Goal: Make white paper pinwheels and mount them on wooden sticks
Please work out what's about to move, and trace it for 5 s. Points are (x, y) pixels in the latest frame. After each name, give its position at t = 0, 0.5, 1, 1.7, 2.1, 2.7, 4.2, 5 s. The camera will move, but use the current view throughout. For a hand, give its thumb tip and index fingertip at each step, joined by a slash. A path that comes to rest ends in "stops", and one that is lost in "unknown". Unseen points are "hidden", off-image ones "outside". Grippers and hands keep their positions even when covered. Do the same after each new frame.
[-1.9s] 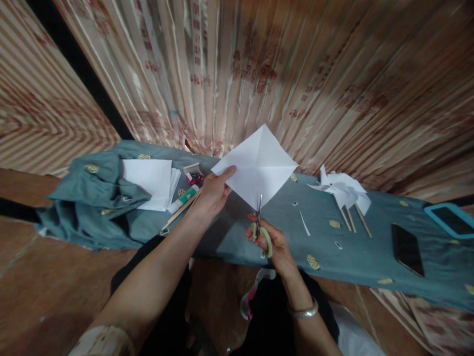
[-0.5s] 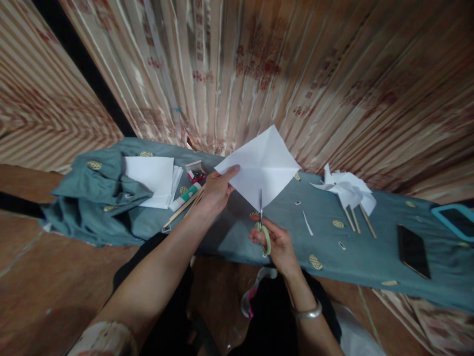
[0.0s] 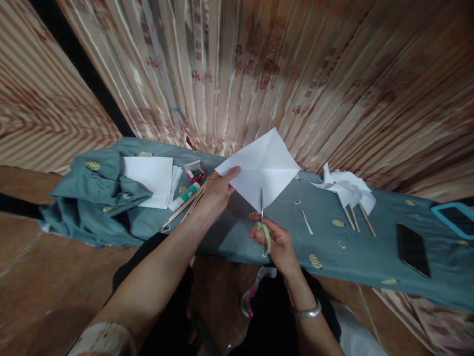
creased white paper square: (261, 168) (261, 168) (266, 176) (266, 178) (267, 179) (264, 176) (270, 183) (267, 182)
left hand: (244, 166)/(238, 166) (245, 168)/(239, 168) (251, 174)/(245, 173) (252, 176)/(246, 175) (252, 177)/(246, 176) (248, 174)/(242, 173) (253, 180)/(247, 179) (253, 179)/(247, 179)
right hand: (252, 232)/(250, 219) (251, 230)/(249, 219) (259, 227)/(251, 220) (258, 227)/(258, 229) (259, 227)/(262, 229) (258, 229)/(253, 223) (256, 227)/(253, 223) (258, 227)/(261, 229)

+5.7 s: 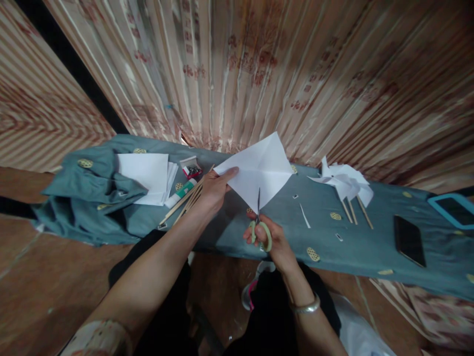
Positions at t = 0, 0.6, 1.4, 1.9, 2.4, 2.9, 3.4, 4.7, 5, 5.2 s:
creased white paper square: (258, 171) (253, 194) (281, 190) (259, 182) (234, 159) (240, 163) (244, 165) (241, 165) (241, 164) (243, 167)
scissors with light green handles: (258, 220) (318, 213) (309, 204) (293, 199) (254, 218) (244, 228) (243, 229) (243, 227) stops
left hand: (242, 168)/(236, 167) (239, 183)/(234, 180) (266, 216)/(265, 194) (258, 196)/(251, 186) (237, 173)/(230, 168) (242, 174)/(231, 162) (243, 177)/(232, 164) (241, 177)/(233, 173) stops
right hand: (253, 226)/(248, 220) (295, 220)/(299, 210) (287, 204)/(296, 201) (272, 199)/(278, 198) (239, 228)/(241, 216) (232, 237)/(230, 229) (232, 237)/(232, 231) (229, 239)/(232, 231) stops

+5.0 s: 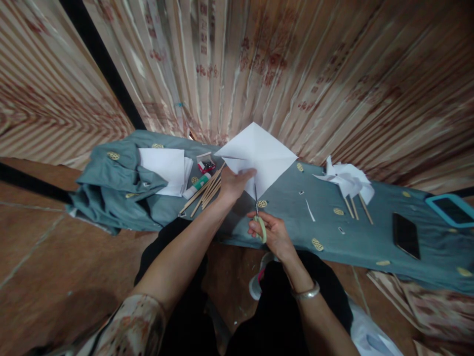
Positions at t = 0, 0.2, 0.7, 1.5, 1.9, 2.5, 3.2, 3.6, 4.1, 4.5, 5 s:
creased white paper square: (256, 159) (258, 162) (258, 162) (260, 164) (260, 163) (267, 169) (269, 171) stops
scissors with light green handles: (258, 214) (259, 213) (260, 213) (262, 211) (262, 211) (266, 211) stops
left hand: (255, 170)/(247, 165) (257, 172)/(249, 165) (258, 172)/(249, 168) (259, 174)/(252, 173) (259, 178)/(253, 172) (263, 183)/(258, 178) (263, 187)/(260, 181) (265, 188)/(261, 183) (265, 189)/(262, 185) (265, 189)/(262, 186) (265, 188)/(261, 183)
right hand: (247, 223)/(247, 219) (246, 224)/(248, 217) (248, 221)/(248, 216) (250, 219)/(250, 215) (250, 220)/(251, 216) (254, 216)/(253, 214) (257, 214)/(255, 214) (256, 214)/(256, 216) (256, 214)/(257, 218) (255, 215)/(258, 219) (253, 216)/(255, 215)

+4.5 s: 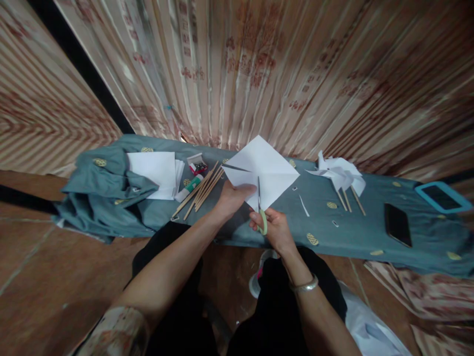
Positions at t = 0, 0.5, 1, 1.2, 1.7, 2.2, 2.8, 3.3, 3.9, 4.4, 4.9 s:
creased white paper square: (259, 172) (258, 172) (236, 160) (231, 161) (253, 196) (271, 179) (252, 174) (241, 160) (245, 164) stops
scissors with light green handles: (261, 208) (260, 208) (258, 217) (266, 216) (295, 198) (302, 196) (281, 197) (258, 222) stops
left hand: (256, 188)/(254, 185) (256, 187)/(252, 182) (236, 175)/(232, 171) (230, 177)/(225, 169) (243, 207)/(242, 199) (241, 182)/(248, 185) (255, 192)/(249, 184) (242, 181)/(236, 169) (245, 185)/(239, 174) (246, 185)/(239, 172) (245, 184)/(240, 179)
right hand: (247, 214)/(251, 218) (246, 216)/(248, 214) (250, 225)/(248, 223) (258, 221)/(255, 218) (280, 203)/(281, 197) (281, 195)/(287, 193) (270, 195)/(268, 201) (253, 228)/(244, 224) stops

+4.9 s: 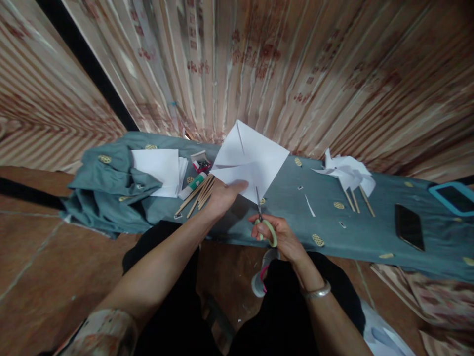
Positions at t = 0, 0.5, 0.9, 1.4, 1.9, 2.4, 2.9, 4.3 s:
creased white paper square: (249, 161) (248, 162) (248, 161) (251, 165) (254, 169) (254, 169) (257, 174) (259, 175)
left hand: (248, 182)/(244, 177) (249, 182)/(243, 175) (249, 182)/(244, 178) (251, 185)/(247, 181) (254, 189)/(250, 182) (256, 190)/(251, 183) (256, 193)/(252, 186) (256, 195)/(251, 187)

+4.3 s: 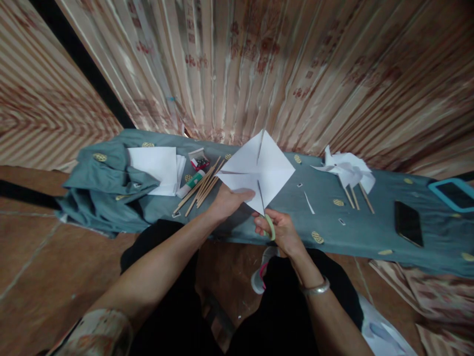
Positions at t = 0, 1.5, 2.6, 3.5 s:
creased white paper square: (258, 172) (257, 183) (257, 182) (242, 161)
scissors with light green handles: (264, 213) (311, 194) (288, 194) (254, 218)
left hand: (255, 193)/(250, 185) (252, 202)/(251, 192) (262, 194)/(256, 184) (248, 176)/(238, 161)
right hand: (252, 221)/(255, 222) (290, 199)/(296, 193) (268, 199)/(276, 195) (243, 224)/(241, 227)

